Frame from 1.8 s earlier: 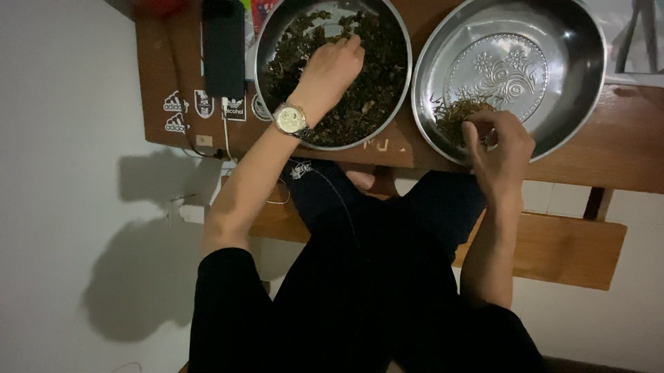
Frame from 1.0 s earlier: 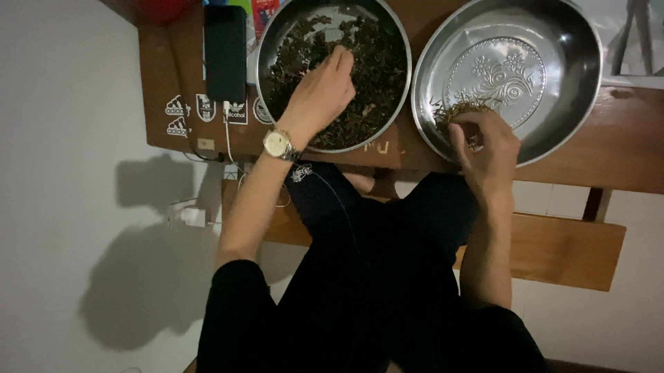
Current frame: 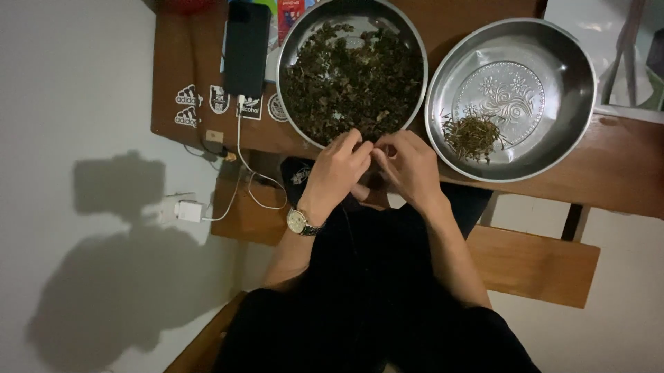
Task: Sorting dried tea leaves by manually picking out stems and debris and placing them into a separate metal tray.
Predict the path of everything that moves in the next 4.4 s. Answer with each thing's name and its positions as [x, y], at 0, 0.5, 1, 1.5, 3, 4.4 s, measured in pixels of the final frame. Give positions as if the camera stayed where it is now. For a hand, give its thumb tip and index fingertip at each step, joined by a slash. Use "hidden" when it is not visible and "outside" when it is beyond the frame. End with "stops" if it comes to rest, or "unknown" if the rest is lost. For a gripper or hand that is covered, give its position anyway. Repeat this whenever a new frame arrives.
thin brown tea stem: [373, 148] [373, 154] [381, 153] [399, 150] hidden hidden
left hand: [366, 148]/[361, 156] [373, 159]/[371, 156] [381, 159]/[377, 162] [390, 145]/[386, 145] [365, 77]/[381, 71] [375, 84]/[383, 80]
right hand: [372, 147]/[375, 145] [374, 153]/[374, 151] [381, 154]/[381, 156] [408, 153]/[410, 150] [485, 133]/[487, 131] [459, 134]/[462, 131]

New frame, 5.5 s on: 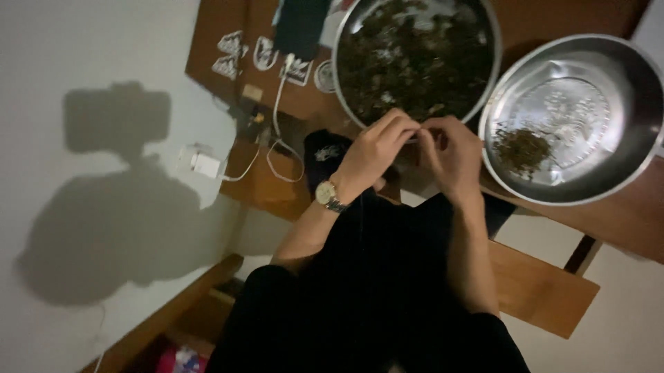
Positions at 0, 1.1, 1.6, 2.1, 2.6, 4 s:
left hand: [410, 139]/[413, 143] [421, 124]/[413, 123] [355, 90]/[350, 72] [365, 97]/[357, 72] [381, 94]/[383, 71] [376, 85]/[379, 85]
right hand: [418, 127]/[419, 126] [516, 137]/[517, 138] [551, 143]/[555, 148] [546, 147]/[545, 149] [542, 148]/[542, 150] [531, 146]/[531, 149]

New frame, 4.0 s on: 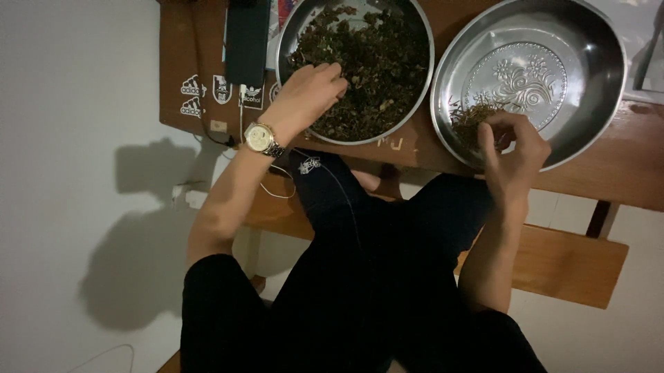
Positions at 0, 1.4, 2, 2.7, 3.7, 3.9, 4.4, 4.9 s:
left hand: [332, 94]/[334, 94] [323, 92]/[333, 90] [320, 94]/[342, 85] [320, 94]/[338, 90] [344, 101]/[346, 92] [345, 107]/[350, 97] [336, 124]/[336, 100] [327, 128]/[324, 102]
right hand: [487, 122]/[487, 125] [483, 123]/[483, 125] [482, 122]/[482, 125] [481, 122]/[481, 126] [387, 119]/[391, 115] [360, 115]/[364, 111] [383, 114]/[386, 111] [506, 111]/[506, 112]

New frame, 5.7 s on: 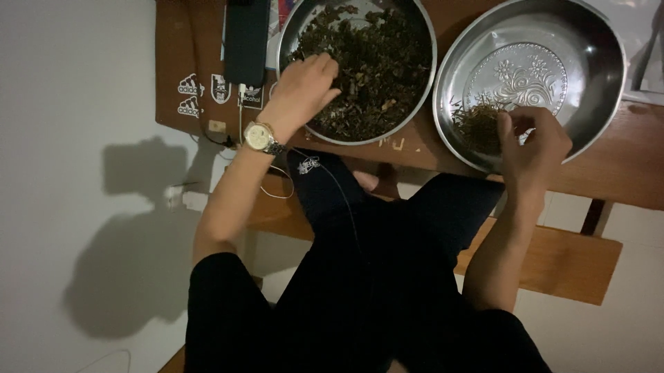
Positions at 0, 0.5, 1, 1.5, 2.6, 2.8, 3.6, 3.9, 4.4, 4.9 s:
left hand: [335, 94]/[329, 78] [314, 103]/[311, 106] [323, 109]/[337, 110] [322, 114]/[342, 110] [329, 112]/[340, 110] [331, 111]/[339, 111] [332, 114]/[332, 112] [300, 107]/[317, 109] [329, 122]/[332, 118] [341, 124]/[341, 114]
right hand: [505, 114]/[511, 119] [496, 115]/[498, 117] [491, 111]/[494, 121] [492, 115]/[493, 120] [486, 114]/[490, 120] stops

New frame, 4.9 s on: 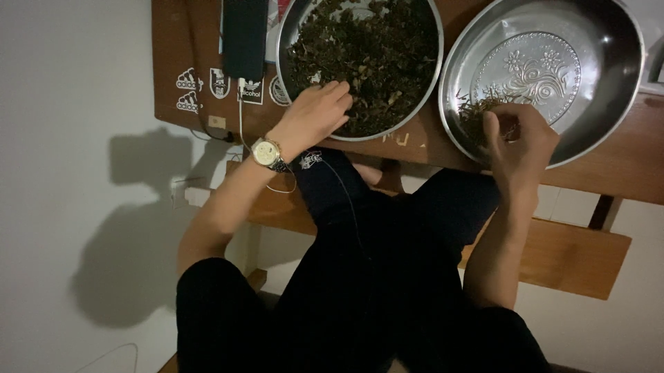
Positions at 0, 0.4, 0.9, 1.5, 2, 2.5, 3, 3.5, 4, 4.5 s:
left hand: [343, 118]/[343, 107] [360, 113]/[353, 111] [366, 108]/[368, 106] [366, 97]/[371, 91] [350, 90]/[353, 79] [326, 121]/[345, 106] [341, 111]/[348, 103] [322, 111]/[340, 96] [315, 109]/[312, 111] [328, 116]/[326, 123]
right hand: [490, 109]/[492, 115] [462, 114]/[468, 112] [381, 128]/[387, 110] [380, 104]/[385, 88] [386, 98]/[390, 88] [393, 153]/[400, 148] [393, 146]/[394, 144] [395, 142]/[400, 142] [399, 130]/[401, 125] [381, 104]/[385, 95]

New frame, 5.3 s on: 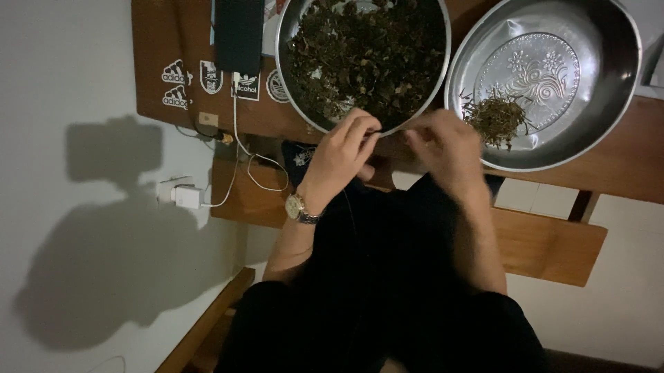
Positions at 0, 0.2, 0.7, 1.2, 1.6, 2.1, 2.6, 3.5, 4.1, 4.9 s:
small dark dried tea leaf: [373, 133] [348, 131] [325, 125] [321, 124] [321, 124] [321, 126] [305, 108] hidden hidden hidden
left hand: [377, 133]/[377, 130] [351, 133]/[350, 129] [326, 127]/[323, 127] [323, 123]/[318, 124] [322, 125]/[318, 125] [323, 127]/[317, 126] [310, 109]/[302, 104] [315, 93]/[314, 84] [310, 74]/[317, 65] [287, 78]/[314, 63]
right hand: [407, 129]/[412, 126] [476, 117]/[477, 115] [503, 111]/[504, 106] [355, 111]/[360, 110] [353, 109]/[358, 112] [347, 107]/[349, 108] [366, 108]/[357, 101] [508, 119]/[507, 124] [501, 124]/[511, 126] [503, 122]/[507, 121]

